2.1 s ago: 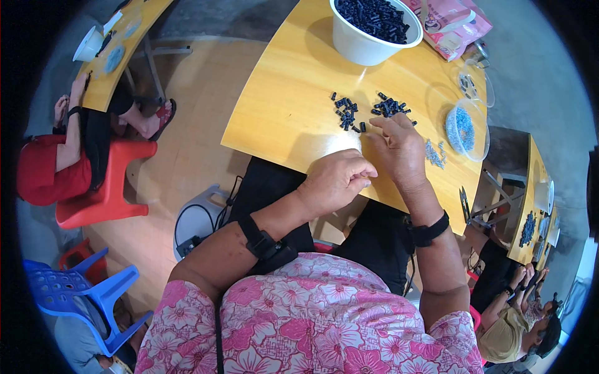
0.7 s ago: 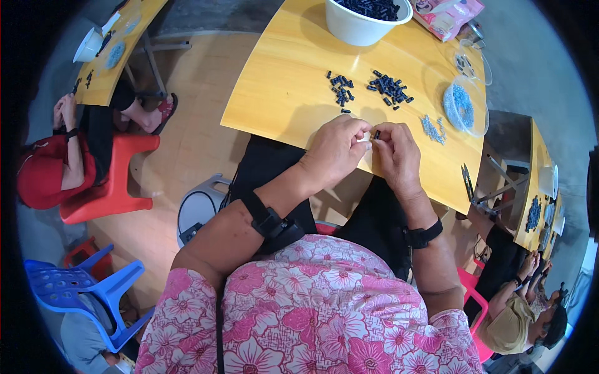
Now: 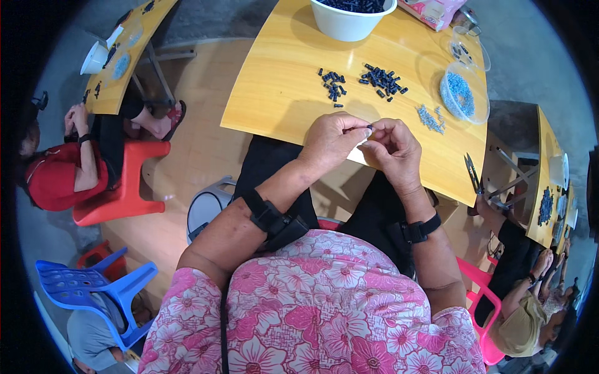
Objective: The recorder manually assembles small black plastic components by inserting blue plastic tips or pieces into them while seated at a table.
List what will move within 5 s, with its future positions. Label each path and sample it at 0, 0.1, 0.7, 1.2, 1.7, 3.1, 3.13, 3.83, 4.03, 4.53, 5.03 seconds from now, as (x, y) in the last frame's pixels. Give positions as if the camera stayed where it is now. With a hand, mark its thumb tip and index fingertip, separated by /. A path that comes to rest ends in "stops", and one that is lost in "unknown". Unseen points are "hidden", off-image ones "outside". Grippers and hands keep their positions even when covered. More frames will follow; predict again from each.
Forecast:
left hand: (365, 132)/(364, 130) (366, 132)/(364, 131) (364, 130)/(363, 131) (364, 133)/(363, 130) (363, 140)/(362, 131) stops
right hand: (367, 141)/(373, 133) (367, 140)/(375, 133) (369, 138)/(374, 132) (374, 137)/(375, 129) (372, 138)/(369, 129) (432, 139)/(434, 137) (433, 139)/(435, 136) (429, 140)/(431, 138) (427, 136)/(428, 131) (420, 128)/(416, 122) (416, 124)/(414, 122)

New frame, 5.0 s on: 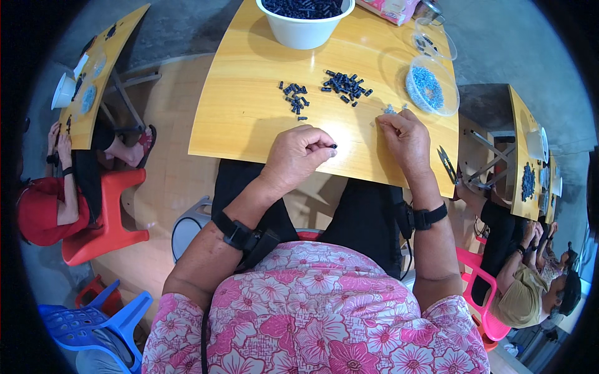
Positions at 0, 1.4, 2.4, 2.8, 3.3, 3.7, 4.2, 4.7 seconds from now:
small black plastic tube: (333, 146) (336, 142) (336, 141) (336, 139) (335, 146) (337, 143) (337, 145) (335, 177)
small black plastic piece: (354, 104) (354, 104) (354, 104) (354, 104) (354, 104) (354, 104) (353, 105) (355, 178)
left hand: (332, 152)/(330, 148) (331, 148)/(329, 144) (333, 147)/(327, 147) (332, 147)/(330, 146) (330, 150)/(326, 147) (332, 149)/(328, 145) (338, 151)/(328, 150) (325, 185)/(325, 180)
right hand: (385, 125)/(382, 123) (354, 140)/(354, 135) (344, 149)/(343, 135) (345, 145)/(341, 139) (343, 151)/(339, 148) (366, 117)/(369, 105) (360, 108)/(363, 104) (361, 174)/(360, 168)

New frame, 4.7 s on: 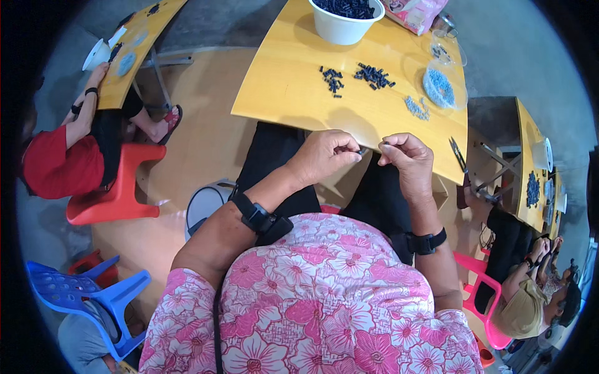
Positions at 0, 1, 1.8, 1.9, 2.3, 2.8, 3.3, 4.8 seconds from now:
small black plastic tube: (361, 151) (370, 179) (366, 180) (366, 181) (367, 177) (367, 164) (367, 169) (363, 162)
small black plastic piece: (382, 143) (375, 184) (369, 188) (369, 186) (369, 177) (369, 167) (368, 171) hidden
left hand: (352, 157)/(351, 153) (364, 186)/(362, 183) (361, 186)/(357, 180) (362, 187)/(356, 181) (364, 184)/(359, 177) (363, 171)/(361, 171) (366, 177)/(361, 177) (358, 162)/(361, 166)
right hand: (385, 148)/(385, 142) (379, 177)/(377, 170) (374, 181)/(377, 172) (374, 181)/(377, 172) (372, 177)/(373, 171) (374, 169)/(372, 156) (378, 164)/(370, 158) (360, 170)/(364, 149)

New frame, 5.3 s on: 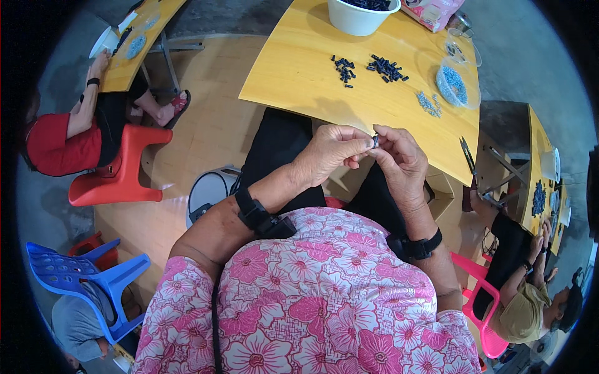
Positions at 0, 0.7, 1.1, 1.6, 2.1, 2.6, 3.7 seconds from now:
small black plastic tube: (375, 142) (376, 122) (375, 122) (376, 123) (392, 124) (434, 190) hidden
left hand: (369, 142)/(373, 147) (385, 137)/(382, 115) (384, 137)/(380, 120) (385, 136)/(377, 123) (376, 126)/(379, 105) (370, 128)/(378, 114) (371, 134)/(381, 120)
right hand: (371, 150)/(377, 130) (378, 132)/(375, 116) (378, 134)/(374, 117) (377, 134)/(374, 121) (393, 132)/(388, 120) (433, 196)/(437, 183) (389, 87)/(388, 85)

